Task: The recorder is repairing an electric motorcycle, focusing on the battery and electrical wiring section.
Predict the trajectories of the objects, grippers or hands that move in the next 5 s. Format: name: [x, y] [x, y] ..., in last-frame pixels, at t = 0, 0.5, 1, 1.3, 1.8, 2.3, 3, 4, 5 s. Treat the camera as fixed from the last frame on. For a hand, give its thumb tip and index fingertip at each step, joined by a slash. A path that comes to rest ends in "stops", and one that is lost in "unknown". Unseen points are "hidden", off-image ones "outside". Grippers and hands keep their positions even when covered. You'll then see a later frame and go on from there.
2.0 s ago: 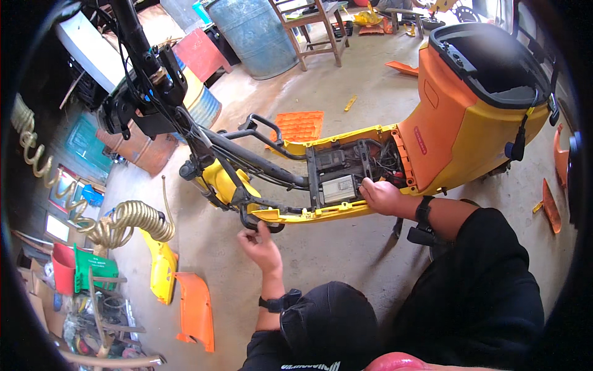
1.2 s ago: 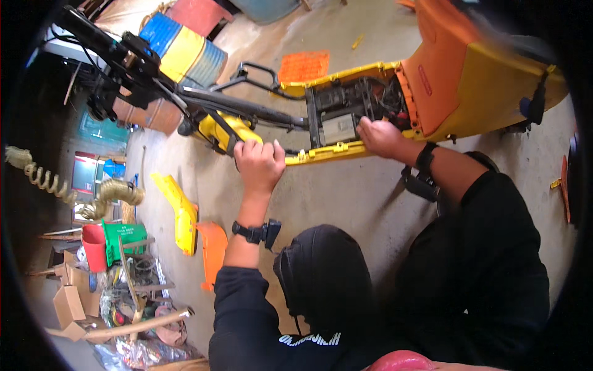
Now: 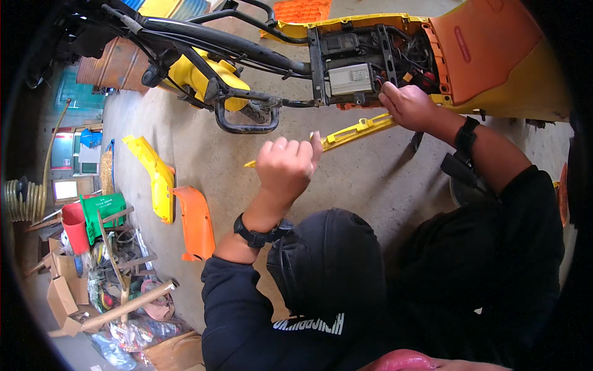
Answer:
long yellow plastic side trim panel: [350, 134] [345, 120] [344, 121] [352, 126] [348, 121] [346, 115] [352, 114] [358, 107] [361, 106]
left hand: [312, 140]/[300, 160] [305, 123]/[294, 139] [306, 125]/[296, 139] [319, 131]/[311, 137] [334, 134]/[323, 112] [329, 127]/[323, 110] [338, 124]/[329, 111] [343, 115]/[347, 97] [346, 116]/[348, 94]
right hand: [384, 97]/[389, 93] [380, 95]/[386, 91] [379, 94]/[387, 92] [381, 102]/[389, 98] [374, 98]/[384, 96] [377, 113]/[378, 106] [392, 98]/[395, 92] [399, 108]/[399, 100] [419, 122]/[420, 125]

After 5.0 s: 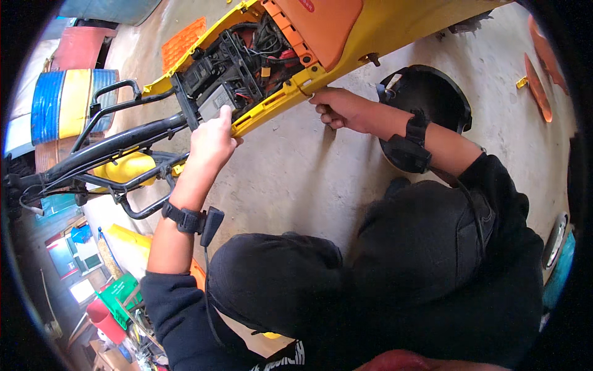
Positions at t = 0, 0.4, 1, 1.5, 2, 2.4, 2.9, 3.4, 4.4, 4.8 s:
long yellow plastic side trim panel: [243, 123] [230, 131] [230, 135] [229, 132] [229, 133] [232, 133] [233, 133] [228, 129] [246, 128] [258, 121]
left hand: [236, 140]/[226, 119] [300, 112]/[282, 110] [314, 97]/[285, 91] [308, 97]/[283, 90] [311, 96]/[284, 91] [315, 92]/[288, 89] [317, 92]/[288, 92] [314, 88]/[285, 88] [324, 90]/[301, 89] [331, 85]/[309, 78]
right hand: [314, 103]/[317, 104] [325, 98]/[325, 96] [324, 95]/[322, 90] [341, 102]/[342, 111] [402, 91]/[402, 79] [440, 39]/[435, 44] [365, 66]/[380, 75] [365, 62]/[379, 70] [381, 68]/[392, 72] [388, 65]/[398, 69]

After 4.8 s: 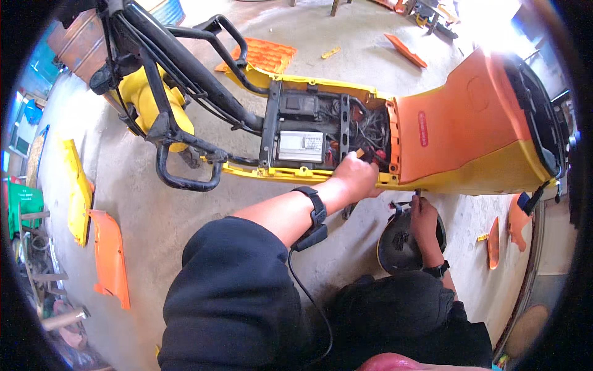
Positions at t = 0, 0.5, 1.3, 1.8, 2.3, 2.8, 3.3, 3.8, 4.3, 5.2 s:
long yellow plastic side trim panel: [302, 176] [297, 173] [300, 171] [303, 170] [300, 167] [281, 168] [283, 168] [270, 167] [292, 168] [295, 168]
left hand: [378, 188]/[365, 174] [373, 187]/[360, 173] [375, 188]/[361, 173] [374, 188]/[362, 174] [375, 184]/[361, 170] [359, 184]/[348, 167] [359, 172]/[361, 162] [348, 179]/[362, 156] [357, 187]/[348, 167] [354, 177]/[353, 168]
right hand: [415, 195]/[416, 200] [411, 194]/[412, 202] [411, 192]/[412, 197] [411, 191]/[413, 199] [408, 195]/[411, 200] [377, 179]/[381, 176] [350, 161]/[346, 152] [362, 148]/[361, 144] [377, 165]/[366, 161] [376, 168]/[378, 165]

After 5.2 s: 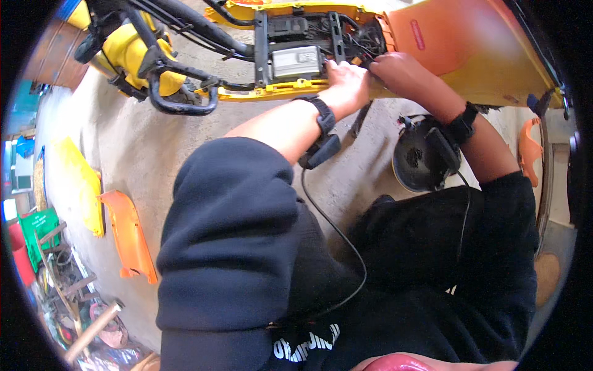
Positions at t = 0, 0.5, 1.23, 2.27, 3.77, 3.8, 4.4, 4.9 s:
left hand: [360, 91]/[358, 84] [372, 88]/[359, 79] [356, 94]/[352, 77] [354, 102]/[356, 84] [361, 94]/[361, 85] [361, 92]/[360, 84] [375, 84]/[369, 80] [352, 90]/[350, 82]

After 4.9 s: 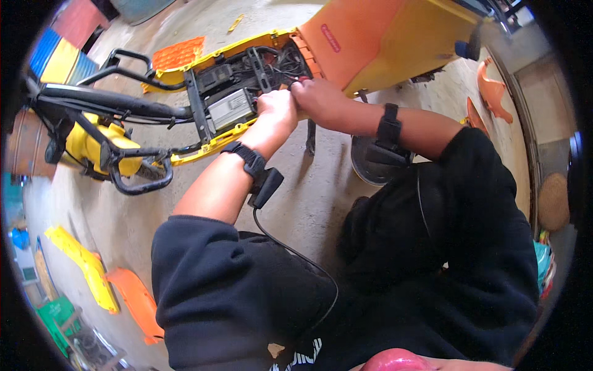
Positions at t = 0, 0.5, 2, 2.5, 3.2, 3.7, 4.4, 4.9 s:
left hand: [289, 115]/[285, 108] [291, 115]/[290, 110] [298, 124]/[289, 110] [305, 120]/[295, 101] [312, 120]/[296, 101] [320, 112]/[301, 102] [322, 112]/[302, 103] [324, 112]/[307, 100]
right hand: [301, 100]/[301, 95] [308, 100]/[305, 96] [323, 38]/[318, 35] [331, 78]/[329, 77] [345, 87]/[347, 92] [337, 121]/[334, 120] [324, 125]/[319, 128] [320, 126]/[316, 130]

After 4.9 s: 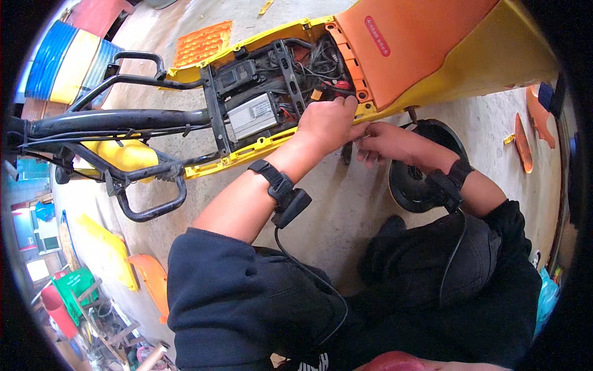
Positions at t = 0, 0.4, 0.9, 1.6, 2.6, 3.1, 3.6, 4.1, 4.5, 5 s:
long yellow plastic side trim panel: [263, 147] [264, 146] [263, 145] [263, 145] [270, 142] [268, 140] [262, 146] [266, 144] [270, 141] [272, 138]
right hand: [359, 144]/[354, 146] [361, 147]/[353, 147] [364, 143]/[354, 143] [362, 145]/[355, 149] [341, 64]/[357, 67] [329, 66]/[340, 64] [301, 110]/[318, 103] [286, 98]/[304, 97] [329, 62]/[346, 69] [331, 48]/[340, 62]

